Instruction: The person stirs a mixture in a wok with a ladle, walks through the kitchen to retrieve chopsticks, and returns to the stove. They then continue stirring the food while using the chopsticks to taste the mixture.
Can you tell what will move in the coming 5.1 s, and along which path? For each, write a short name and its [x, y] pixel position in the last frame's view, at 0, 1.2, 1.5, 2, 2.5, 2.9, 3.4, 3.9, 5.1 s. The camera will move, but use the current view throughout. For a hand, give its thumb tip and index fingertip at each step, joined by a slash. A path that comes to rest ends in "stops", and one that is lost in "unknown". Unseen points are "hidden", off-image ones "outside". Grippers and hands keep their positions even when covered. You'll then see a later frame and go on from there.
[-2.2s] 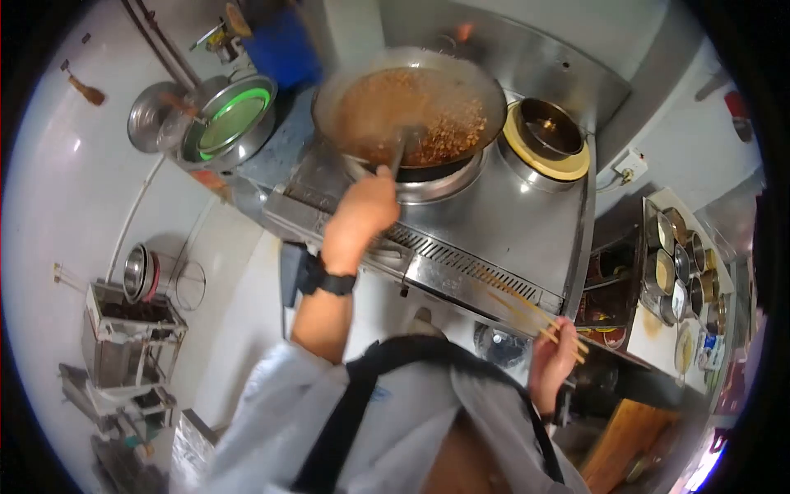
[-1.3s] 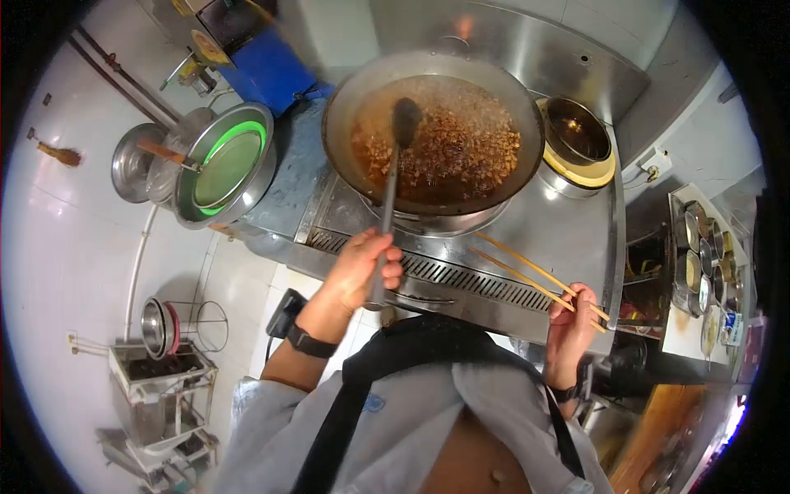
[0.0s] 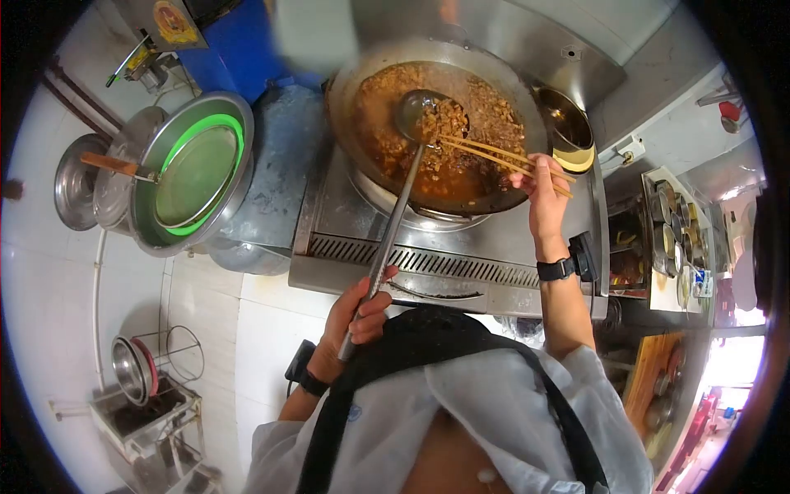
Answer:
pair of wooden chopsticks: [504, 158] [519, 139] [556, 155] [642, 300] [546, 192] [529, 149] [506, 154] [521, 149] [503, 133]
right hand: [546, 160]/[534, 157] [567, 153]/[556, 151] [604, 167]/[597, 165] [651, 204]/[646, 224] [597, 205]/[581, 199] [556, 161]/[544, 154] [525, 161]/[517, 156] [545, 157]/[535, 154] [524, 140]/[513, 139]

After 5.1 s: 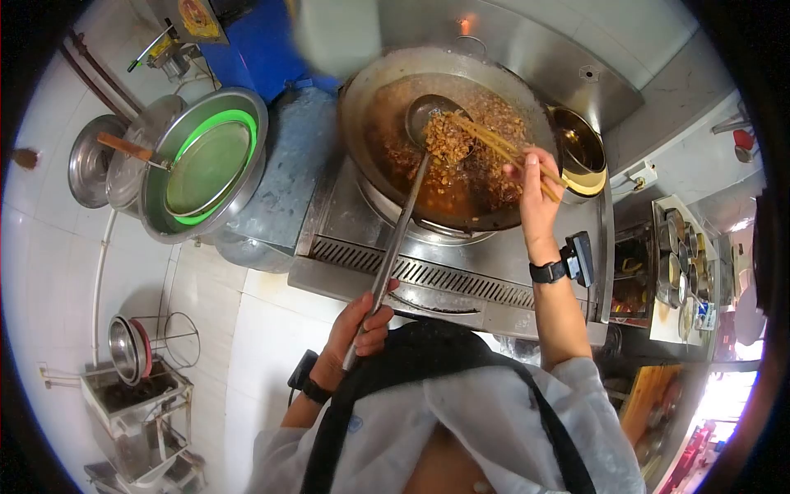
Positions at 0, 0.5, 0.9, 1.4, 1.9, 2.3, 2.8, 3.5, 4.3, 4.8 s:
long metal ladle: [410, 207] [408, 209] [409, 206] [410, 206] [408, 180] [472, 194] [461, 210] [415, 209] [413, 206] [412, 202]
pair of wooden chopsticks: [509, 151] [503, 139] [516, 146] [533, 162] [573, 204] [585, 230] [584, 232] [527, 173] [509, 162] [474, 139]
left hand: [366, 294]/[394, 287] [367, 296]/[394, 288] [367, 296]/[394, 287] [370, 294]/[396, 285] [407, 245]/[408, 246] [466, 227]/[470, 239] [425, 270]/[447, 269] [392, 284]/[408, 280] stops
right hand: [530, 159]/[519, 157] [527, 140]/[517, 140] [553, 151]/[542, 148] [570, 173]/[556, 168] [602, 221]/[592, 214] [616, 251]/[604, 242] [614, 252]/[604, 241] [557, 177]/[544, 172] [539, 164]/[528, 161] [499, 136]/[488, 135]

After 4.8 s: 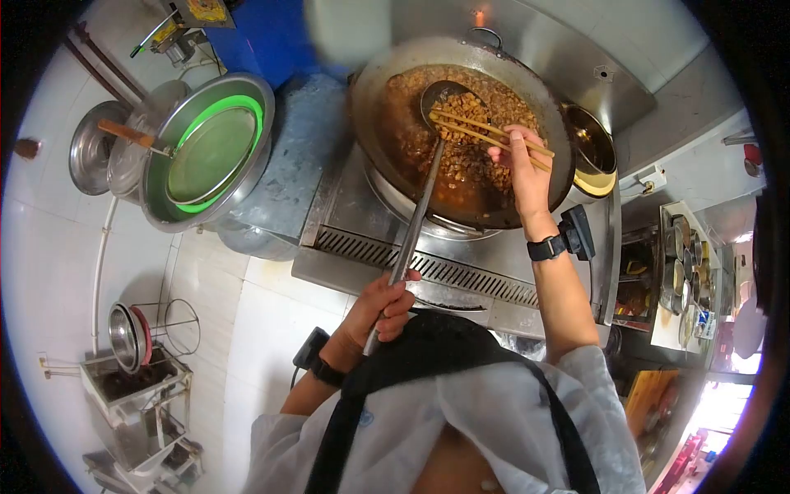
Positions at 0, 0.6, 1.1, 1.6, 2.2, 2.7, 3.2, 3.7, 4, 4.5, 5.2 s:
pair of wooden chopsticks: [491, 135] [522, 149] [534, 157] [648, 378] [666, 404] [606, 185] [606, 186] [598, 193] [571, 186] [529, 156] [561, 161]
right hand: [518, 133]/[505, 131] [563, 159]/[552, 157] [574, 175]/[565, 172] [699, 287]/[691, 299] [711, 330]/[702, 338] [656, 232]/[649, 224] [650, 230]/[643, 223] [638, 224]/[627, 213] [606, 202]/[593, 193] [550, 159]/[540, 155] [605, 196]/[599, 192]

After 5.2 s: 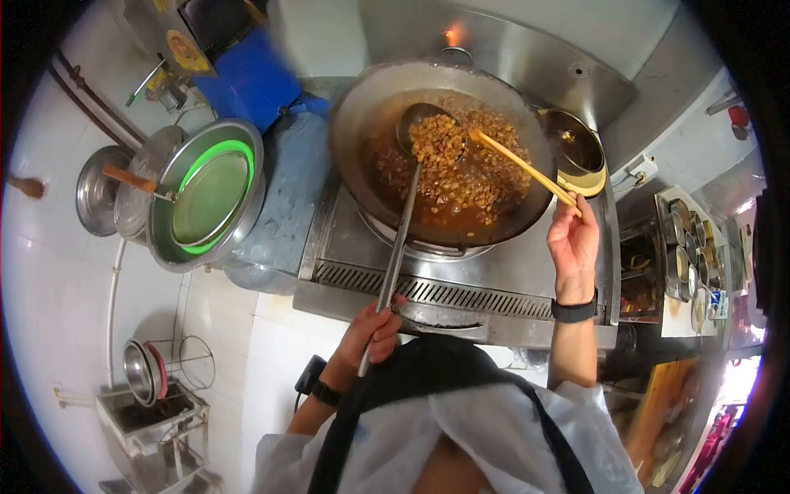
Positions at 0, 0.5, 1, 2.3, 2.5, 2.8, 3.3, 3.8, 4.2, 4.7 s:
long metal ladle: [405, 219] [411, 214] [410, 212] [459, 201] [499, 220] [534, 215] [604, 227] [522, 202] [474, 183] [489, 214]
pair of wooden chopsticks: [531, 170] [638, 392] [589, 314] [567, 275] [556, 296] stops
left hand: [386, 309]/[400, 303] [389, 310]/[403, 302] [409, 312]/[411, 302] [443, 295]/[432, 253] [511, 301]/[504, 259] [455, 306]/[456, 292] [465, 263]/[455, 259] stops
right hand: [582, 196]/[575, 194] [668, 266]/[663, 292] [638, 283]/[631, 287] [560, 290]/[563, 277] [511, 272]/[503, 259] [558, 274]/[558, 257] [675, 283]/[670, 255] [551, 233]/[552, 218] [490, 209]/[496, 204] [527, 248]/[520, 225]

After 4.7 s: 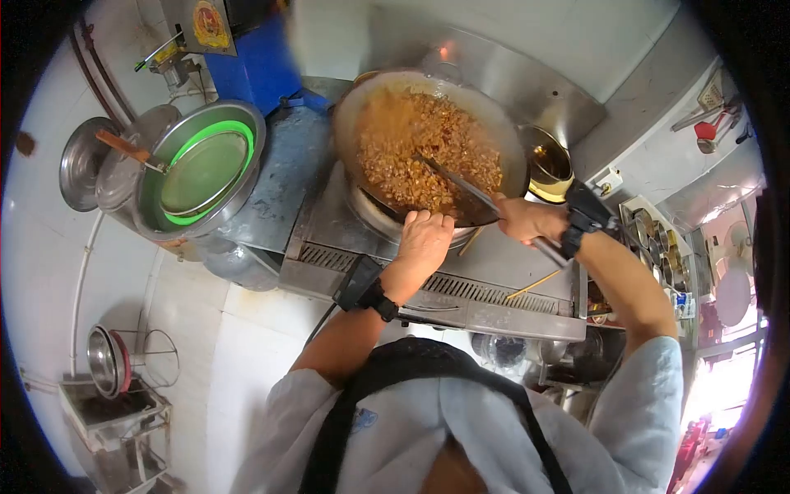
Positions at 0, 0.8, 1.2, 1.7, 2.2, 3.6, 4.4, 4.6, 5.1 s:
long metal ladle: [476, 194] [505, 204] [443, 175] [450, 174] [544, 164] [515, 196] [496, 129] [454, 111] [437, 150]
right hand: [509, 222]/[502, 205] [553, 238]/[546, 221] [455, 201]/[458, 194] [488, 208]/[475, 195] [570, 209]/[564, 192] [527, 226]/[528, 225] [511, 156]/[510, 152] [484, 141]/[479, 134] [515, 170]/[493, 154]

